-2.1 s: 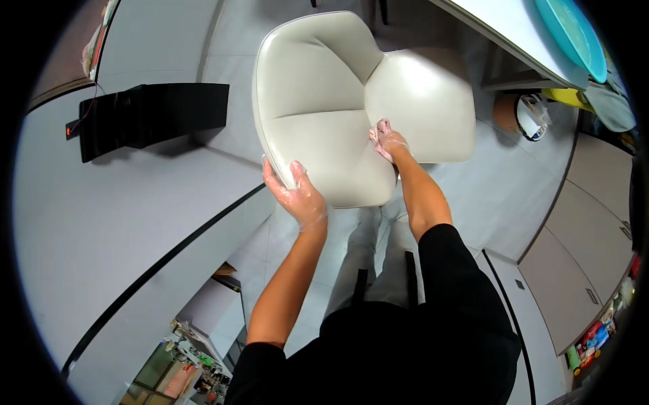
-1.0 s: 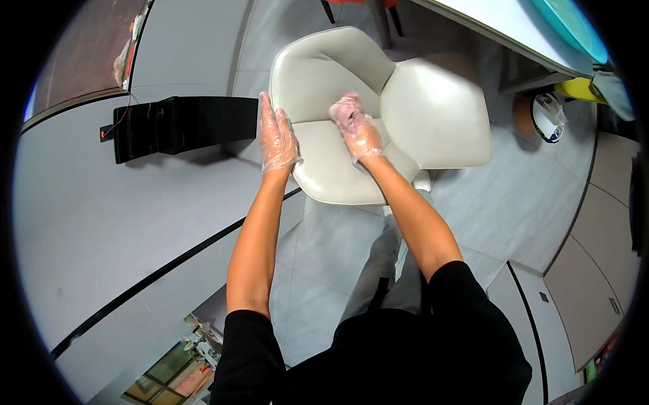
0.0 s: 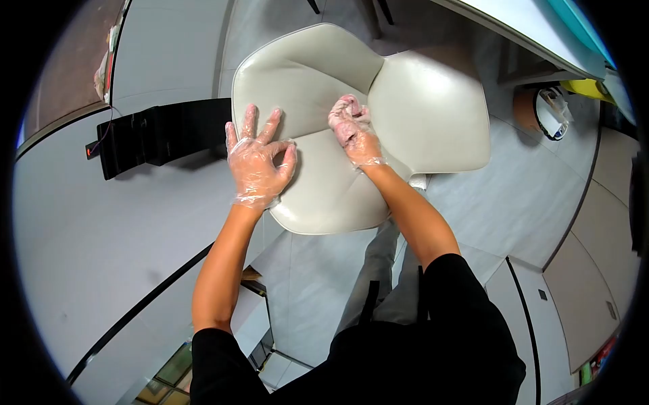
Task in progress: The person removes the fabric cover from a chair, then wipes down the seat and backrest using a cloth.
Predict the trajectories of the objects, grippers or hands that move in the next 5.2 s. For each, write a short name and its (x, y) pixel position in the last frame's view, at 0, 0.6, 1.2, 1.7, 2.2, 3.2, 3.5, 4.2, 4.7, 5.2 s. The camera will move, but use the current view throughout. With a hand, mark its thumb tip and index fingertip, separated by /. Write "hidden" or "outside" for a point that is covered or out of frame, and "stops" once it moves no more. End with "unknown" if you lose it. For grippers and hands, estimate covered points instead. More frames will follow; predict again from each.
pink striped cloth: (347, 115) (362, 121) (331, 121) (294, 52) (281, 72) (280, 111) (296, 89) (367, 95) (282, 42) (386, 75)
left hand: (289, 149)/(288, 147) (287, 149)/(285, 144) (280, 145)/(283, 140) (270, 142)/(229, 116) (267, 140)/(228, 113) (270, 140)/(226, 112) (269, 141)/(228, 111) (269, 138)/(231, 110) stops
right hand: (345, 134)/(338, 118) (358, 127)/(359, 126) (335, 146)/(328, 123) (258, 76)/(276, 48) (286, 115)/(272, 84) (280, 156)/(273, 125) (289, 130)/(297, 82) (361, 89)/(359, 88) (282, 74)/(268, 46) (380, 70)/(381, 72)

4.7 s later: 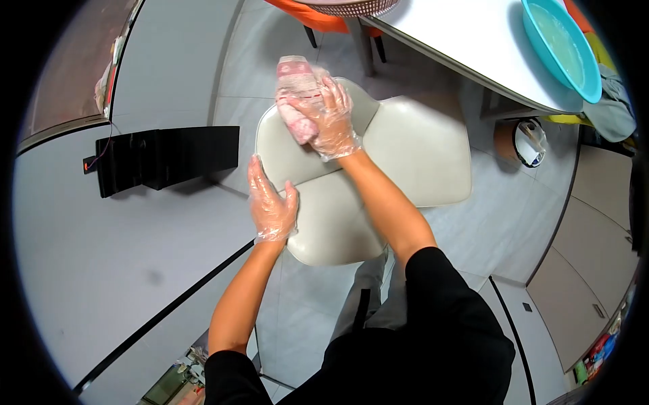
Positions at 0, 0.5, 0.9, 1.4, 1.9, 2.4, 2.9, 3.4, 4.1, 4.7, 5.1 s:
pink striped cloth: (301, 96) (379, 117) (347, 111) (360, 127) (433, 93) (374, 137) (426, 143) (428, 138) (429, 139) (423, 141) (413, 140)
left hand: (287, 185)/(256, 157) (287, 182)/(256, 155) (289, 183)/(258, 155) (289, 181)/(257, 155) (288, 181)/(257, 154) (283, 181)/(253, 155) (278, 185)/(261, 163) (424, 200)/(396, 171) (433, 195)/(398, 170) stops
right hand: (298, 125)/(290, 100) (374, 112)/(374, 113) (327, 118)/(342, 107) (352, 147)/(357, 133) (429, 111)/(433, 101) (372, 149)/(371, 136) (427, 167)/(428, 148) (417, 167)/(429, 136) (417, 167)/(429, 135) (432, 166)/(418, 154) (410, 157)/(399, 146)

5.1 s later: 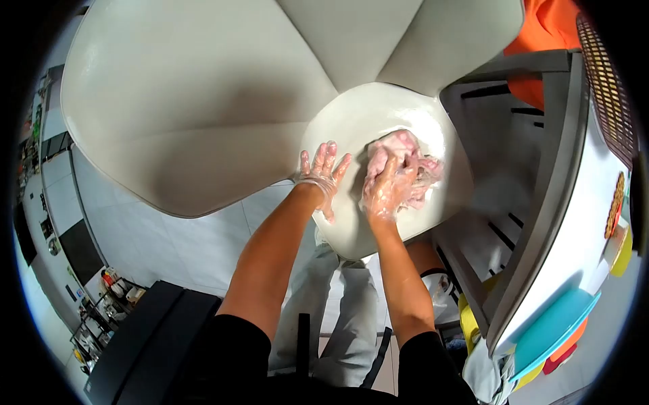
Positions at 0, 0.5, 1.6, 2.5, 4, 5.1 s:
pink striped cloth: (403, 165) (380, 114) (320, 184) (372, 115) (343, 158) (336, 118)
left hand: (331, 221)/(345, 155) (330, 222)/(343, 156) (330, 217)/(329, 215) (325, 207)/(324, 210) (303, 135)/(286, 123) (310, 123)/(288, 116)
right hand: (374, 167)/(386, 147) (349, 127)/(361, 104) (307, 204)/(298, 190) (373, 119)/(371, 101) (340, 164)/(335, 151) (332, 128)/(334, 107)

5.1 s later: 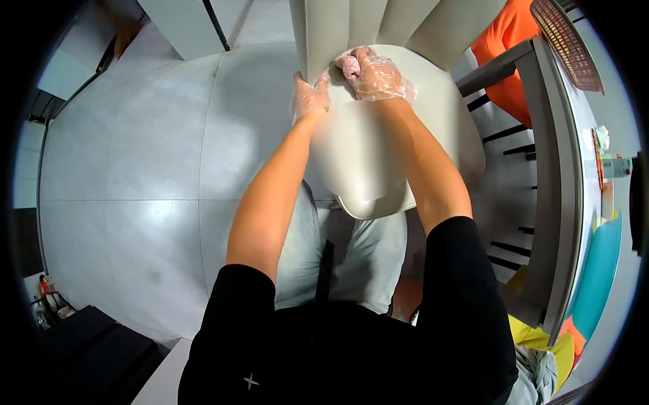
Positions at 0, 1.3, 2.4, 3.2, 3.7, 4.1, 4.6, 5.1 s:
pink striped cloth: (357, 67) (412, 90) (455, 100) (423, 170) (418, 192) (427, 178) (385, 195) (472, 178)
left hand: (326, 75)/(300, 72) (371, 133)/(368, 114) (409, 136)/(414, 115) (339, 121)/(337, 100) (339, 118)/(341, 98) (336, 116)/(340, 97) (337, 115)/(315, 88) (327, 113)/(310, 113)
right hand: (352, 76)/(357, 56) (404, 106)/(418, 80) (453, 100)/(462, 84) (408, 184)/(428, 156) (420, 205)/(421, 187) (421, 188)/(433, 170) (386, 211)/(388, 191) (473, 171)/(474, 173)

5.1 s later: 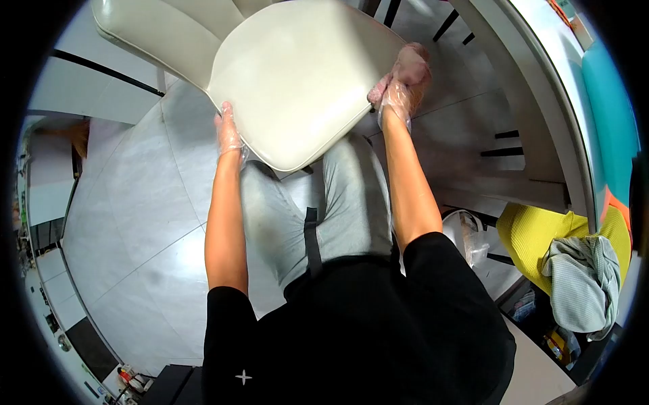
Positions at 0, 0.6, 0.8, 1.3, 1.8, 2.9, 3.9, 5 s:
cream padded chair: (289, 61) (289, 61) (289, 61) (289, 61) (289, 61) (289, 61) (250, 10) (188, 40)
pink striped cloth: (404, 74) (315, 170) (271, 169) (187, 170) (189, 90) (198, 155) (343, 120) (310, 12)
left hand: (226, 101)/(224, 108) (225, 104)/(228, 110) (229, 126)/(234, 126) (204, 174)/(194, 171) (204, 95)/(200, 95) (222, 174)/(197, 152) (181, 41)/(172, 45) (244, 99)/(218, 98)
right hand: (396, 66)/(405, 68) (302, 177)/(309, 157) (269, 180)/(273, 149) (239, 143)/(226, 96) (253, 141)/(249, 86) (261, 127)/(255, 85) (330, 118)/(339, 101) (303, 19)/(315, 5)

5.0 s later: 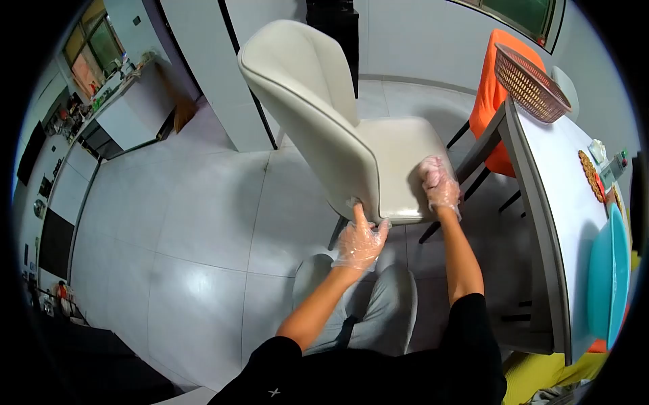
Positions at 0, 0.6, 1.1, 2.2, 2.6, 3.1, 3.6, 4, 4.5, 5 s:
cream padded chair: (350, 142) (352, 147) (351, 146) (429, 171) (428, 169) (420, 151) stops
pink striped cloth: (434, 174) (432, 183) (387, 189) (484, 250) (484, 246) (487, 198) (491, 175) (391, 194) (403, 129) (333, 139)
left hand: (382, 221)/(363, 208) (290, 110)/(245, 78) (317, 150)/(294, 132) (326, 62)/(345, 57) (321, 49)/(353, 50) (338, 74)/(331, 58) (334, 81)/(331, 63) (322, 176)/(328, 147) (314, 221)/(336, 184) (298, 231)/(315, 213)
right hand: (428, 177)/(439, 169) (422, 191)/(426, 183) (365, 203)/(387, 168) (475, 235)/(495, 235) (475, 232)/(500, 229) (488, 178)/(495, 179) (470, 170)/(517, 159) (369, 199)/(363, 174) (368, 146)/(374, 127) (319, 147)/(319, 139)

